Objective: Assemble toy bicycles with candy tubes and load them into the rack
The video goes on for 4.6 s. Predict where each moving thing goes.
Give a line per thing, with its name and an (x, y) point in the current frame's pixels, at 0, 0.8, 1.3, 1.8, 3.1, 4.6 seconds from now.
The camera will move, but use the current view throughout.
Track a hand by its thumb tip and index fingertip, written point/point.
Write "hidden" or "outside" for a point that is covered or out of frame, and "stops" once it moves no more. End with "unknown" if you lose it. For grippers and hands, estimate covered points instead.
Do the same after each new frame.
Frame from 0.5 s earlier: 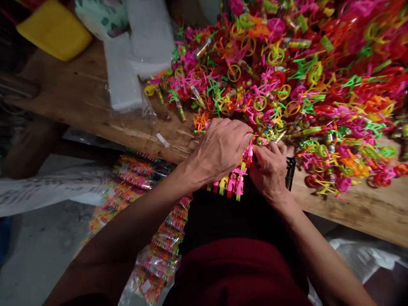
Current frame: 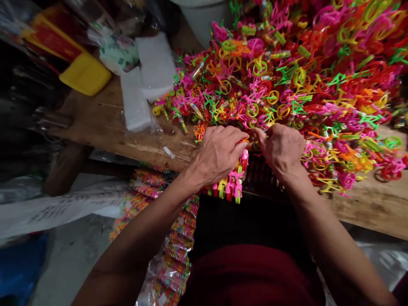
yellow toy bicycle with green handlebars: hidden (267, 166) (275, 189) (262, 184) (246, 189) (247, 193)
left hand: (247, 142)/(249, 137) (249, 154)/(252, 140) (251, 153)/(256, 142) (252, 149)/(257, 142) (257, 153)/(256, 138) (249, 149)/(255, 138)
right hand: (259, 131)/(267, 138) (274, 176)/(273, 171) (276, 190)/(273, 185) (254, 188)/(251, 185) (260, 188)/(252, 181) (269, 166)/(271, 165)

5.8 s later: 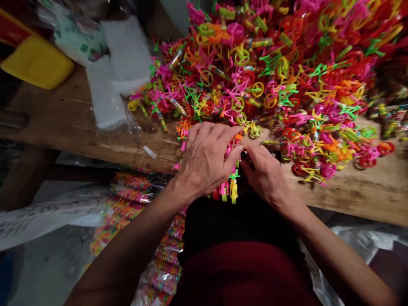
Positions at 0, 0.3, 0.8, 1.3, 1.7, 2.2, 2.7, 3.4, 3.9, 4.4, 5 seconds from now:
pink toy bicycle with orange handlebars: hidden hidden (266, 154) (265, 169) (256, 184) (239, 187) stops
yellow toy bicycle with pink and lime wheels: hidden hidden hidden hidden hidden hidden hidden (267, 128) (287, 139) (273, 163) (252, 151)
left hand: (243, 145)/(245, 127) (242, 146)/(243, 131) (241, 145)/(240, 125) (241, 144)/(241, 134) stops
right hand: (249, 154)/(241, 150) (264, 138)/(264, 146) (287, 159)/(291, 154) (278, 177)/(272, 170) (249, 188)/(245, 188) (247, 185)/(240, 187) (257, 177)/(250, 175) (273, 126)/(265, 125) (276, 147)/(274, 156) (262, 171)/(260, 164) (251, 155)/(246, 155)

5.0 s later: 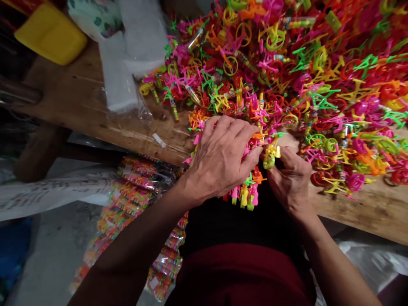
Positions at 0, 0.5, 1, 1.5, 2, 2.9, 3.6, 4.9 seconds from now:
yellow toy bicycle with pink and lime wheels: (271, 153) (263, 156) (262, 155) (261, 156) (253, 151) (253, 151) hidden hidden
toy bicycle with green seat and red wheel: hidden hidden hidden hidden hidden (335, 134) (276, 187) (278, 191)
left hand: (260, 148)/(261, 133) (259, 148)/(259, 134) (259, 147)/(257, 135) (259, 147)/(257, 127) (248, 140)/(250, 127) (251, 136)/(251, 110) (261, 163)/(270, 128) (284, 173)/(276, 169)
right hand: (268, 157)/(262, 155) (268, 157)/(257, 155) (268, 157)/(256, 158) (273, 161)/(265, 148) (315, 116)/(311, 127) (331, 128)/(332, 132) (268, 191)/(263, 181) (265, 184)/(261, 186)

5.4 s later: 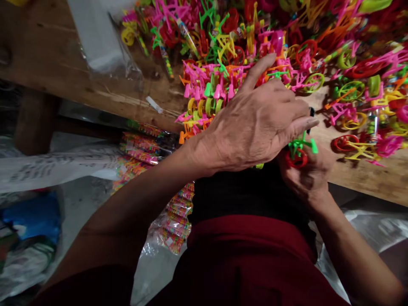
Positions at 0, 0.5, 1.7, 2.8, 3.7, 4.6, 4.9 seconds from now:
toy bicycle with green seat and red wheel: (298, 150) (294, 156) (298, 174) (263, 178) (261, 179) (284, 159) (264, 161)
left hand: (326, 118)/(312, 116) (334, 104)/(340, 72) (278, 119)/(302, 121) (275, 121)/(310, 117) (281, 119)/(311, 118) (290, 116)/(312, 112) (294, 111)/(311, 110)
right hand: (277, 147)/(278, 151) (275, 150)/(269, 149) (277, 174)/(277, 164) (273, 167)/(256, 165) (271, 171)/(258, 166) (263, 159)/(258, 149) (264, 154)/(254, 150)

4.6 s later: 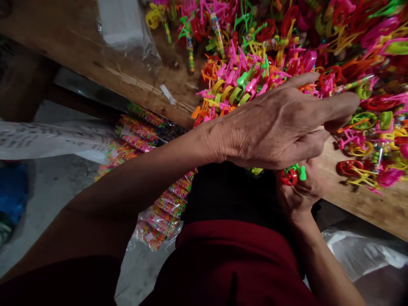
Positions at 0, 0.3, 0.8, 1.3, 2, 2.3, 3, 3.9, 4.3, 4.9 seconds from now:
toy bicycle with green seat and red wheel: (292, 173) (275, 173) (276, 161) (285, 152) (287, 150) (281, 158) (279, 156) hidden hidden (277, 172)
pink toy bicycle with red wheel: hidden hidden hidden hidden hidden hidden hidden (341, 103) (360, 111) (341, 145)
left hand: (322, 136)/(337, 136) (328, 133)/(336, 133) (302, 135)/(332, 135) (287, 171)/(297, 98) (299, 173)/(280, 141) (274, 155)/(283, 141) (269, 150)/(276, 148) (290, 139)/(290, 136) (293, 131)/(290, 130) (308, 141)/(354, 98)
right hand: (271, 169)/(267, 159) (275, 165)/(266, 160) (272, 162)/(266, 153) (290, 157)/(291, 142) (290, 134)/(283, 149) (289, 143)/(279, 148) (279, 147)/(273, 152) (361, 99)/(344, 96) (381, 87)/(367, 95) (329, 148)/(324, 153)

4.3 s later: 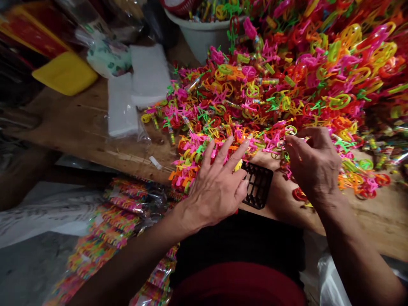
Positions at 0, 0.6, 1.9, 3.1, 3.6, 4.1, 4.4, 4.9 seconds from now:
pink toy bicycle with red wheel: (287, 155) (284, 180) (251, 181) (250, 181) (249, 173) (249, 173) (249, 173) hidden
pink toy bicycle with pink and lime wheels: hidden hidden hidden hidden hidden (273, 159) (275, 196) (276, 196)
left hand: (243, 181)/(244, 178) (248, 190)/(263, 161) (245, 169)/(250, 164) (257, 177)/(262, 163) (250, 175)/(254, 167) (253, 171)/(254, 164) (263, 160)/(260, 151) (266, 176)/(264, 146)
right hand: (286, 144)/(285, 146) (274, 185)/(274, 189) (255, 186)/(248, 191) (251, 186)/(244, 191) (263, 146)/(262, 149) (273, 144)/(272, 145) (289, 209)/(289, 202) (286, 205)/(282, 197)

